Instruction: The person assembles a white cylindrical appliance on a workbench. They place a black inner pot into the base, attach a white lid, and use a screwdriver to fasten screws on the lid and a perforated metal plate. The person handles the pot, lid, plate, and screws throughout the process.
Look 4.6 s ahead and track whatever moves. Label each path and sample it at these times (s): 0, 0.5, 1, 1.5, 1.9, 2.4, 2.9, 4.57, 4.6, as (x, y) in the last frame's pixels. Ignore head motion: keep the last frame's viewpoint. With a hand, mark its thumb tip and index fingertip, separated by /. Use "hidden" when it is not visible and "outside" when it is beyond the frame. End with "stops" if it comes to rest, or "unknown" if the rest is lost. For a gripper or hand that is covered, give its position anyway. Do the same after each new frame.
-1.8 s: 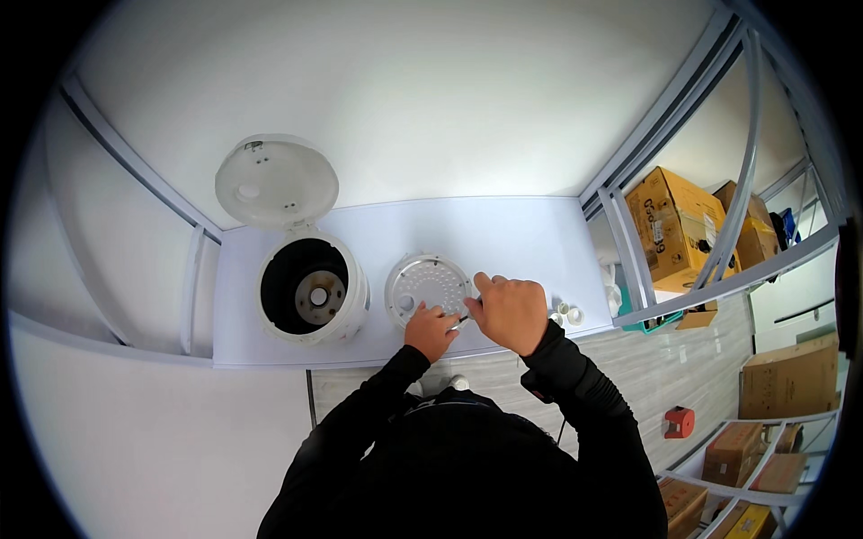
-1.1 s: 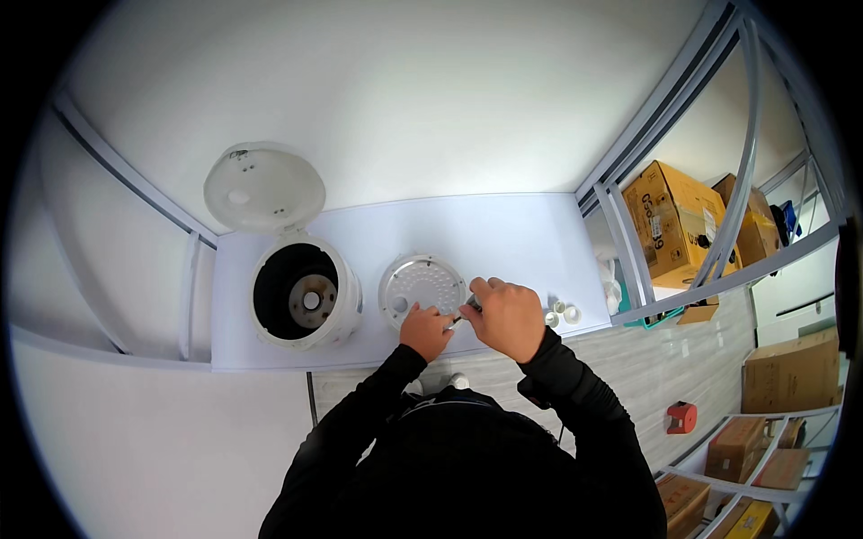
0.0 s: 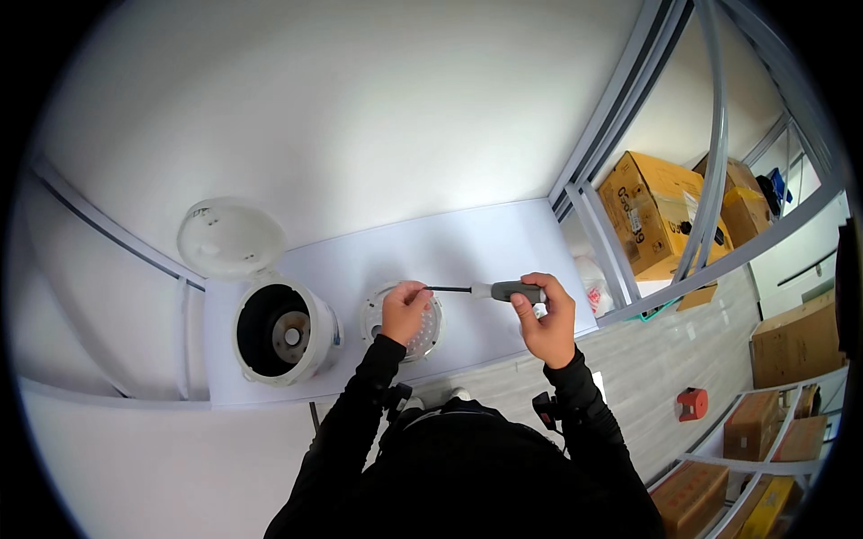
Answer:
gray-handled screwdriver: (491, 291) (476, 294) (460, 304) (467, 306) (460, 295) (455, 287) (449, 281) (439, 282) (440, 284)
small metal screw: (423, 287) (400, 292) (395, 302) (406, 303) (430, 300) hidden hidden hidden hidden
left hand: (425, 292)/(426, 290) (394, 293)/(402, 289) (386, 303)/(395, 300) (412, 319)/(410, 304) (439, 328)/(433, 311) stops
right hand: (513, 297)/(523, 282) (506, 300)/(514, 283) (491, 313)/(497, 295) (491, 313)/(501, 297) (472, 300)/(468, 284) (467, 289)/(461, 275) (451, 292)/(456, 270) (438, 283)/(438, 260) (438, 282)/(438, 260)

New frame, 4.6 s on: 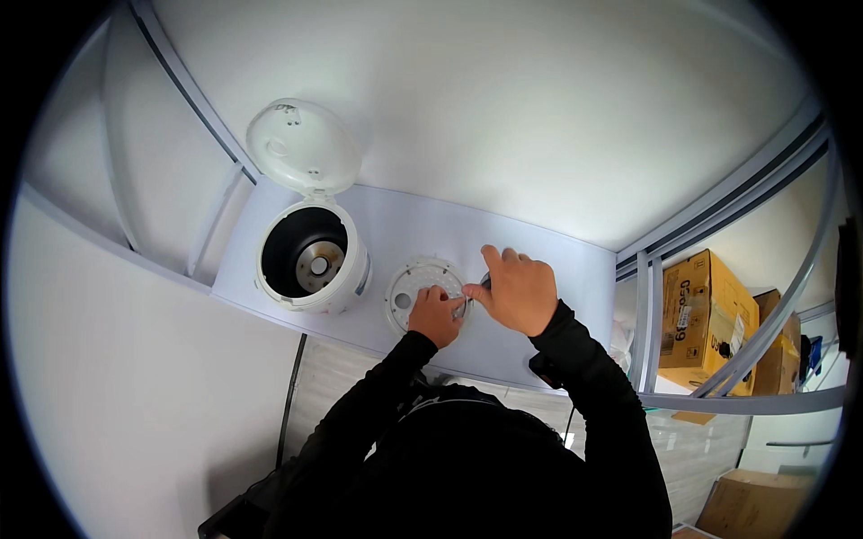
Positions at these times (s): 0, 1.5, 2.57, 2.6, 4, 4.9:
gray-handled screwdriver: (483, 284) (483, 282) (515, 271) (517, 270) (495, 288) (487, 262)
small metal screw: hidden hidden (440, 269) (441, 267) (420, 267) (452, 265)
left hand: (456, 320)/(463, 301) (457, 319)/(460, 302) (449, 265)/(447, 264) (450, 263)/(449, 263) (413, 267)/(418, 266) (452, 308)/(443, 284)
right hand: (482, 282)/(492, 261) (484, 282)/(489, 260) (530, 272)/(539, 259) (533, 270)/(542, 259) (525, 302)/(531, 285) (499, 269)/(505, 251)

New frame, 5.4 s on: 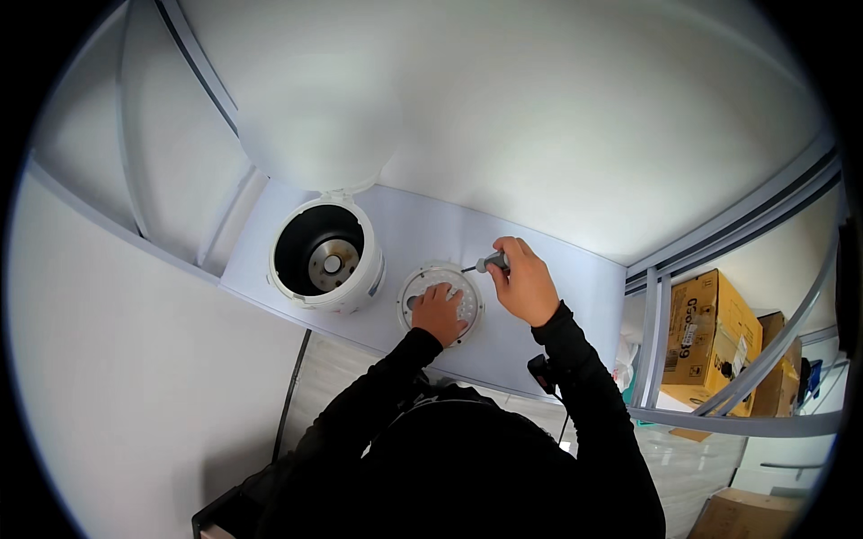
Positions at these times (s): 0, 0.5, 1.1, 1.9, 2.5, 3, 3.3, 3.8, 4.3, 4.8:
gray-handled screwdriver: (488, 263) (481, 256) (481, 255) (479, 249) (472, 248) stops
right hand: (494, 268)/(499, 248) (485, 255)/(490, 238) (485, 256)/(491, 240) (472, 250)/(492, 236) (473, 250)/(486, 233) (469, 234)/(483, 220) (476, 241)/(484, 222) (465, 237)/(478, 219) (462, 244)/(472, 219) (470, 250)/(478, 231)

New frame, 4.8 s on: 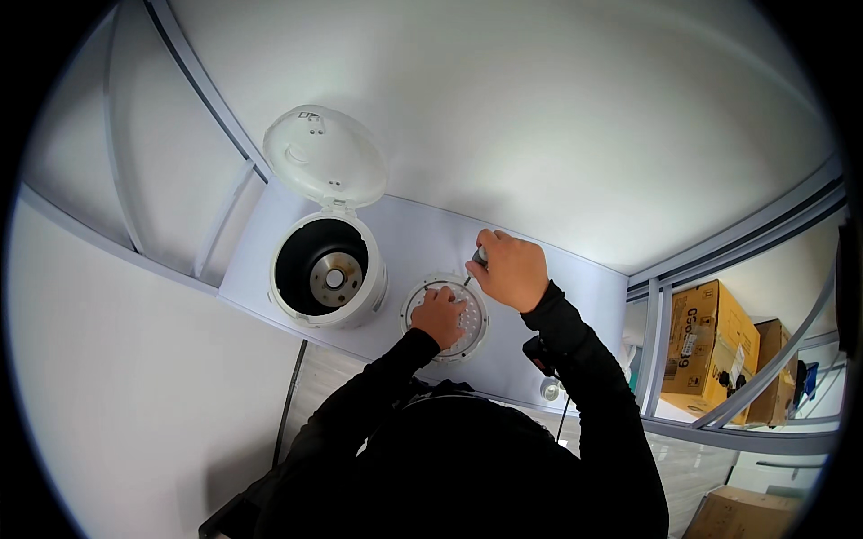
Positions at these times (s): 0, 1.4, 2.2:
gray-handled screwdriver: (477, 261) (495, 261) (502, 282)
left hand: (461, 333)/(464, 307) (429, 290)/(428, 285) (430, 290)/(422, 288)
right hand: (476, 266)/(485, 247) (501, 255)/(515, 243) (508, 279)/(521, 267)

